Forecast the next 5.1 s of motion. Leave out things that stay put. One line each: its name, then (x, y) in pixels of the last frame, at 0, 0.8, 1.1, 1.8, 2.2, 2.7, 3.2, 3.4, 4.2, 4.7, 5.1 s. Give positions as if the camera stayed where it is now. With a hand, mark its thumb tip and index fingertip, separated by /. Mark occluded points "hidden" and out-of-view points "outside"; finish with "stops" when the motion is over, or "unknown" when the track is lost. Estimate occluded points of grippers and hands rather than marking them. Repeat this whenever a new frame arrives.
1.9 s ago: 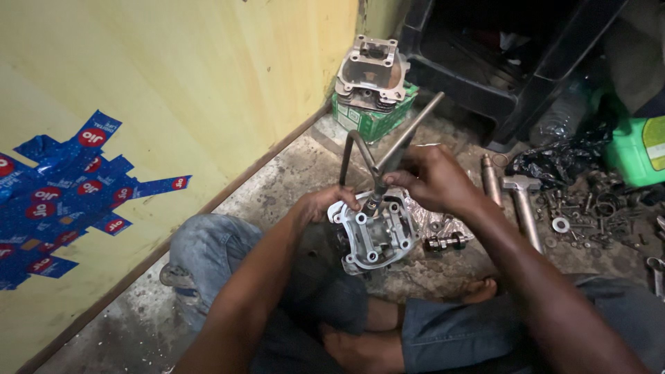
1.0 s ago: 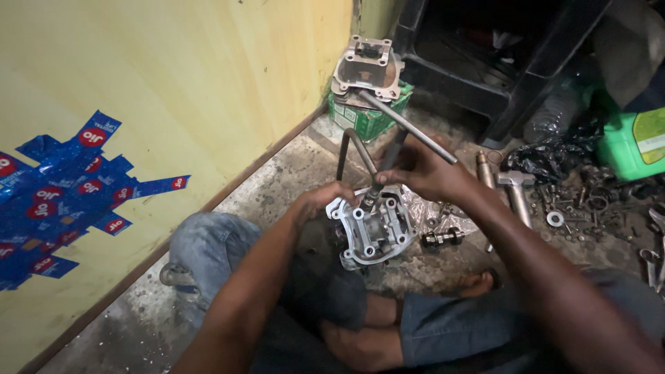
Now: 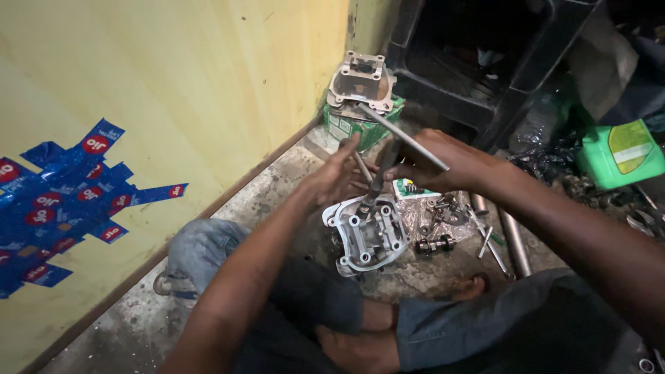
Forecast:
valve spring compressor with T-handle: (380, 173) (380, 177) (377, 179) (376, 180) (374, 177) (375, 179) (373, 187) (376, 186) (373, 187) stops
left hand: (353, 132)/(379, 172) (376, 153)/(389, 179) (376, 157)/(381, 163) (377, 219)/(371, 194) (378, 223)/(376, 199) (363, 224)/(371, 202) (361, 212)/(369, 200) (360, 217)/(369, 199) (361, 217)/(368, 203) stops
right hand: (391, 175)/(392, 167) (409, 152)/(403, 125) (382, 146)/(402, 136) (384, 137)/(392, 129) (373, 127)/(382, 119) (375, 132)/(388, 120) (382, 143)/(390, 129) (390, 143)/(390, 128) (377, 145)/(374, 131) (383, 132)/(369, 119) (389, 143)/(390, 124)

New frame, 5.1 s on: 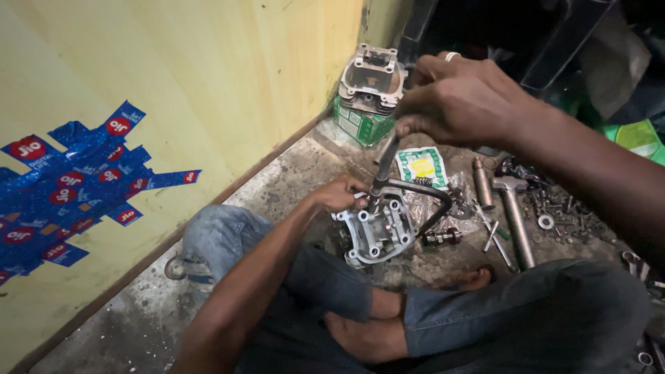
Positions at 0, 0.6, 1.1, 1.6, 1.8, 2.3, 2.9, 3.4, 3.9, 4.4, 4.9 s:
right hand: (404, 134)/(405, 116) (383, 120)/(391, 101) (394, 135)/(403, 123) (395, 137)/(403, 126) (390, 142)/(396, 117) (396, 145)/(373, 118) (429, 145)/(382, 126) (402, 164)/(391, 140) (411, 135)/(388, 131) (391, 137)/(409, 122) (394, 150)/(394, 118)

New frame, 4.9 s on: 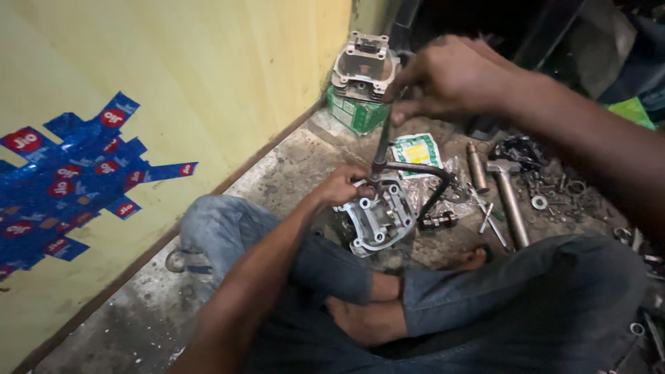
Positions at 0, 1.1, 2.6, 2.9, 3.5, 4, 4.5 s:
right hand: (393, 128)/(392, 97) (388, 114)/(418, 96) (412, 111)/(390, 93) (394, 113)/(396, 93) (423, 104)/(393, 86) (391, 110)/(427, 101) (426, 94)/(380, 85)

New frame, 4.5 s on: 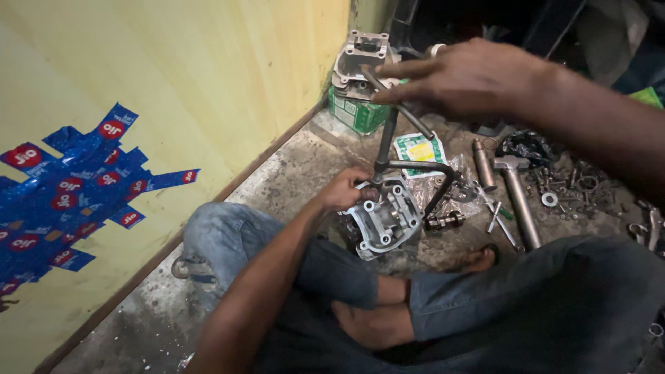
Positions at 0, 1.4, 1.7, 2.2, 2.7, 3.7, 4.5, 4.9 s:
right hand: (424, 95)/(376, 88) (388, 121)/(407, 97) (397, 137)/(388, 103) (390, 142)/(384, 136) (377, 135)/(372, 118) (382, 116)/(380, 126) (376, 111)/(376, 107) (390, 107)/(374, 79)

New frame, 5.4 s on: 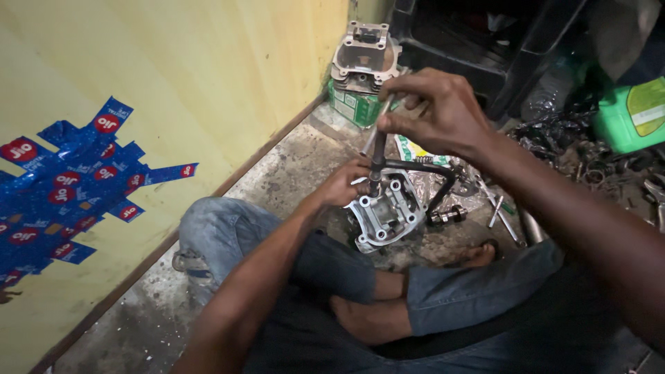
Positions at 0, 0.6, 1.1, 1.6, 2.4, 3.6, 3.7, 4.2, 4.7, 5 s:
left hand: (370, 193)/(377, 177) (360, 181)/(366, 167) (363, 184)/(362, 170) (359, 196)/(368, 179) (362, 195)/(371, 178) (382, 196)/(380, 179) (381, 197)/(377, 181) (382, 190)/(378, 173) (379, 192)/(377, 182) (381, 191)/(377, 178)
right hand: (377, 125)/(383, 97) (342, 118)/(384, 102) (382, 116)/(400, 95) (388, 120)/(402, 96) (381, 119)/(405, 99) (392, 115)/(411, 113) (392, 117)/(417, 115) (384, 122)/(408, 119) (426, 118)/(366, 112) (398, 124)/(370, 101)

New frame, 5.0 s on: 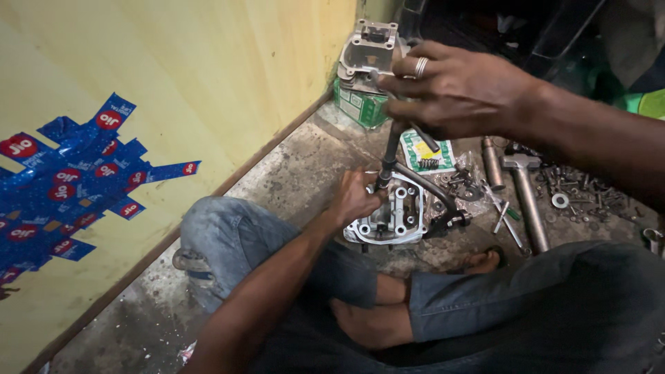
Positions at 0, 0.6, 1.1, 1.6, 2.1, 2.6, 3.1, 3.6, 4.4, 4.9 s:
valve spring compressor with T-handle: (390, 158) (389, 159) (390, 161) (392, 157) (391, 159) (389, 161) (397, 155) (397, 153) (399, 142) (396, 146)
left hand: (388, 192)/(384, 180) (384, 193)/(382, 180) (383, 192)/(381, 181) (381, 196)/(376, 180) (386, 192)/(382, 179) (382, 193)/(378, 183) (396, 183)/(384, 174) (395, 182)/(399, 172) (368, 147)/(385, 162) (376, 147)/(386, 167)
right hand: (412, 127)/(383, 102) (397, 130)/(442, 114) (425, 114)/(385, 86) (400, 111)/(455, 112) (444, 112)/(390, 91) (421, 110)/(392, 88) (410, 126)/(415, 93) (408, 163)/(401, 151) stops

